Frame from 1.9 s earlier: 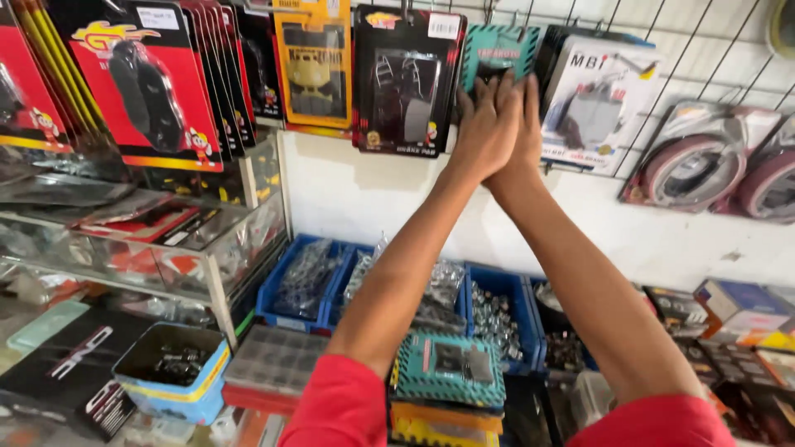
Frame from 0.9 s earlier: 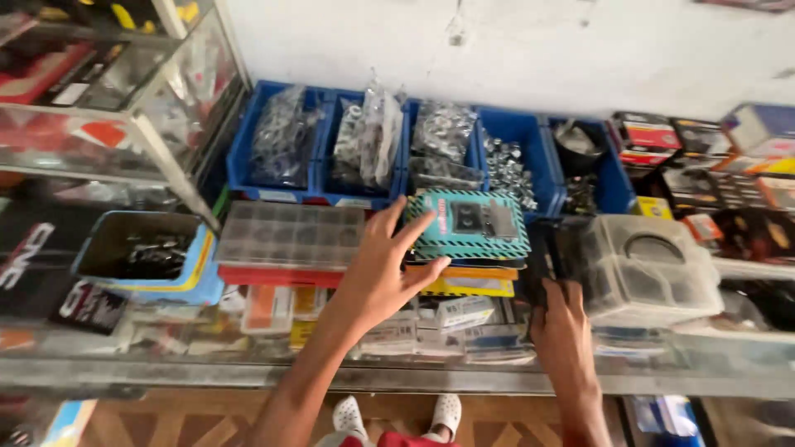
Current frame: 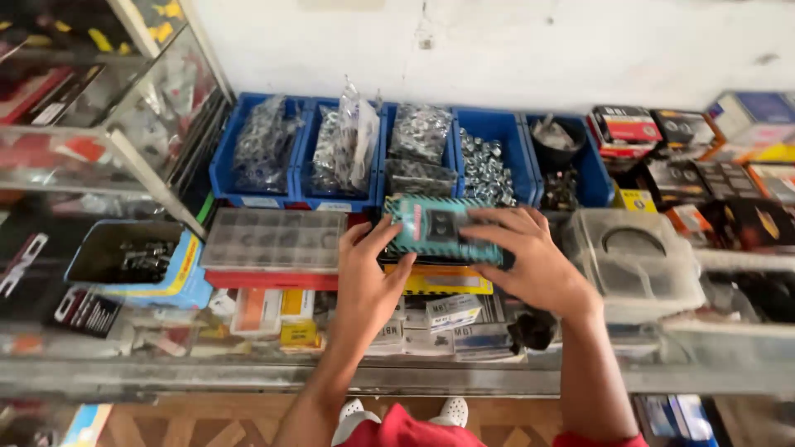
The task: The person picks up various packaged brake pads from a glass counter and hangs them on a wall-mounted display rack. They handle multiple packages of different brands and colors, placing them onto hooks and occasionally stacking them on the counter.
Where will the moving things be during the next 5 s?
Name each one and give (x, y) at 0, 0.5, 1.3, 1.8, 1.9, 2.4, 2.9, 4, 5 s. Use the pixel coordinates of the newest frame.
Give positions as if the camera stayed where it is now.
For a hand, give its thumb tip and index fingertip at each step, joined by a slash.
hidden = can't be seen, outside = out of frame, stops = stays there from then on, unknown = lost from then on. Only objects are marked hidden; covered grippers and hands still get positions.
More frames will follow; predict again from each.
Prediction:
teal Yamakoto brake pad pack: (445, 228) (466, 250) (469, 237) (433, 224) (432, 242) (429, 257) (428, 257) (395, 225) (424, 245)
dark wiping cloth: (532, 330) (516, 299) (486, 238) (433, 255) (441, 242) (432, 215) (429, 214) (443, 274) (479, 220)
left hand: (414, 256)/(403, 228) (467, 278)/(452, 252) (453, 245)/(439, 222) (406, 248)/(408, 224) (415, 261)/(412, 228) (427, 272)/(415, 233) (417, 268)/(412, 230) (385, 255)/(371, 214) (411, 271)/(416, 228)
right hand: (475, 271)/(464, 235) (486, 331)/(513, 286) (487, 248)/(499, 228) (436, 273)/(437, 253) (445, 255)/(445, 235) (444, 230)/(434, 215) (423, 219)/(422, 206) (454, 276)/(447, 270) (508, 226)/(508, 220)

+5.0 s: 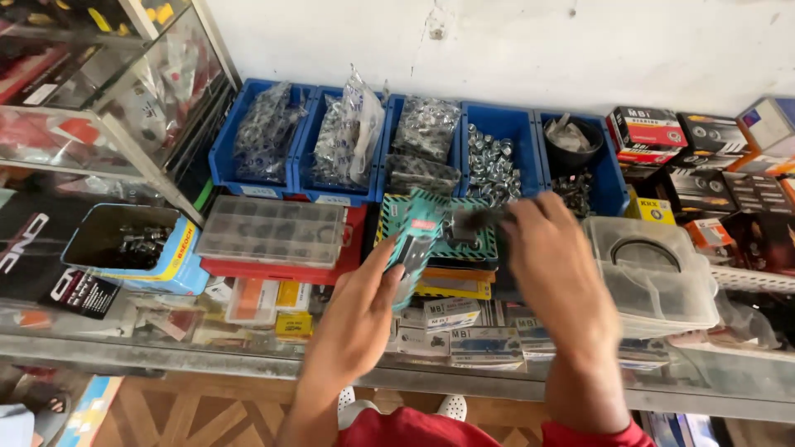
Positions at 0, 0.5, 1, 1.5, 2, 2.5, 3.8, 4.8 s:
teal Yamakoto brake pad pack: (416, 246) (460, 195) (459, 132) (464, 127) (464, 156) (471, 85) (482, 108) (306, 276)
dark wiping cloth: (478, 222) (528, 155) (573, 111) (460, 98) (483, 108) (435, 107) (514, 106) (209, 356)
left hand: (398, 273)/(409, 227) (432, 216)/(453, 182) (434, 155)/(447, 109) (427, 139)/(431, 101) (461, 154)/(474, 121) (423, 90)/(452, 57) (500, 124)/(464, 73) (251, 291)/(349, 215)
right hand: (508, 231)/(510, 225) (553, 179)/(550, 140) (570, 137)/(584, 99) (485, 120)/(471, 78) (499, 115)/(490, 80) (448, 165)/(436, 143) (495, 158)/(485, 99) outside/(271, 319)

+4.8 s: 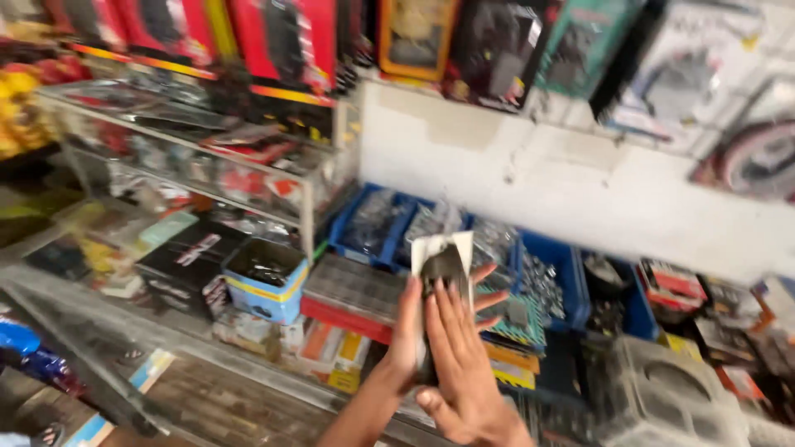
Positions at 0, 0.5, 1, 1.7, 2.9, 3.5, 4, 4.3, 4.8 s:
teal Yamakoto brake pad pack: (443, 283) (287, 421) (394, 419) (691, 91) (649, 34) (619, 19) (598, 26) (594, 46) hidden
dark wiping cloth: (443, 273) outside (563, 428) (570, 434) stops
left hand: (416, 278)/(475, 253) (251, 407)/(306, 360) (398, 404)/(406, 358) (674, 83)/(684, 23) (639, 16)/outside (598, 58)/(601, 13) (490, 224)/(494, 195) (414, 289)/(421, 274) (447, 313)/(447, 290)
right hand: (429, 378)/(434, 293) outside (581, 430)/(577, 409) (666, 140)/(744, 64) (657, 60)/(689, 16) (595, 51)/(629, 2) (557, 47)/outside (552, 68)/(583, 22) (516, 268)/(531, 241)

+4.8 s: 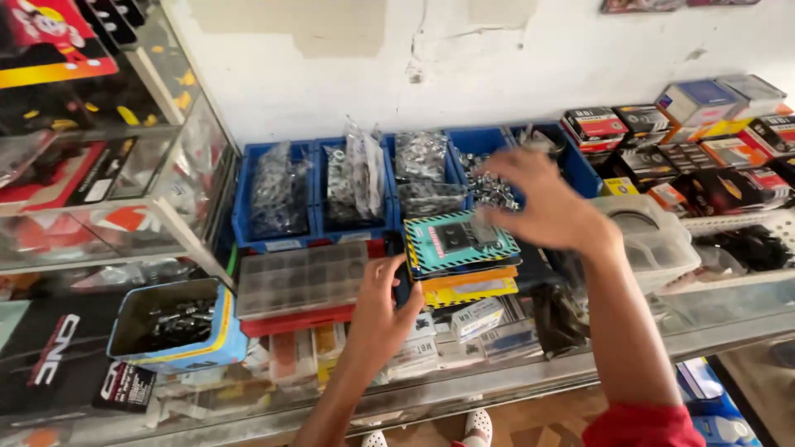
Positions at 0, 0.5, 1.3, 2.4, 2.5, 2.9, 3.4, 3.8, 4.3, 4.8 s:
teal Yamakoto brake pad pack: (460, 240) (457, 243) (447, 345) outside outside outside (442, 410) (466, 411) (418, 408) (293, 416)
dark wiping cloth: (559, 319) (559, 319) (547, 334) outside outside (434, 413) outside (489, 369) (388, 395) (294, 397)
left hand: (420, 288)/(408, 259) (445, 278)/(418, 250) (483, 362)/(463, 339) outside outside outside outside outside/(499, 446) outside/(420, 427) outside
right hand: (480, 209)/(482, 167) (487, 277)/(482, 237) (553, 373)/(550, 340) outside outside outside outside (561, 412)/(552, 407) outside outside

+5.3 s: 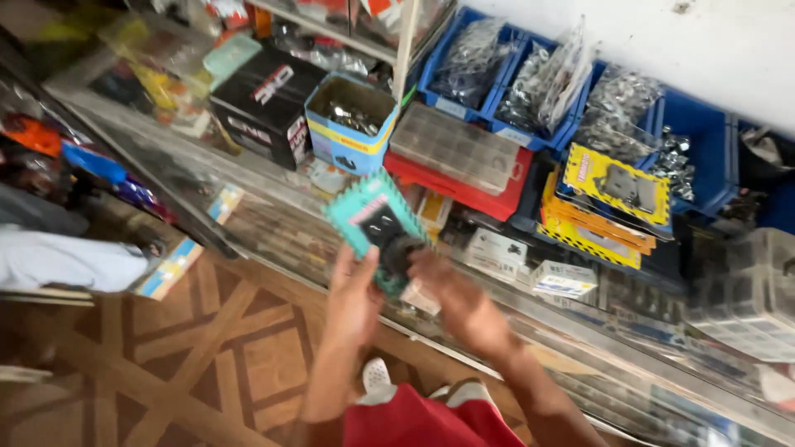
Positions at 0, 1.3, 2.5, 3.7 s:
teal Yamakoto brake pad pack: (379, 230) (612, 300) outside outside
dark wiping cloth: (400, 257) (564, 308) hidden hidden
left hand: (368, 250)/(373, 233) (606, 294)/(639, 281) outside outside
right hand: (443, 282)/(415, 260) (657, 371)/(658, 335) outside outside

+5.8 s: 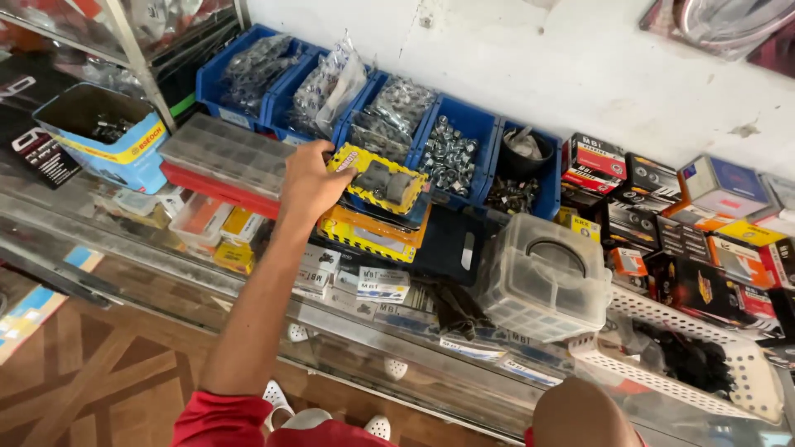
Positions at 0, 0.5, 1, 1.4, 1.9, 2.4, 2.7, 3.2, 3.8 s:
yellow Yamakoto brake pad pack: (379, 178) (379, 176) (375, 170) (384, 174) (383, 189) (155, 247) (117, 247) (54, 239) (173, 248)
dark wiping cloth: (457, 310) (457, 310) (457, 310) (453, 302) (445, 249) (300, 265) (183, 199) (111, 208) (102, 191)
left hand: (351, 172)/(332, 152) (395, 165)/(339, 145) (426, 173)/(348, 133) (425, 201)/(366, 139) (409, 242)/(362, 142) (167, 269)/(164, 233) (122, 253)/(133, 226) (65, 254)/(92, 233) (165, 266)/(176, 246)

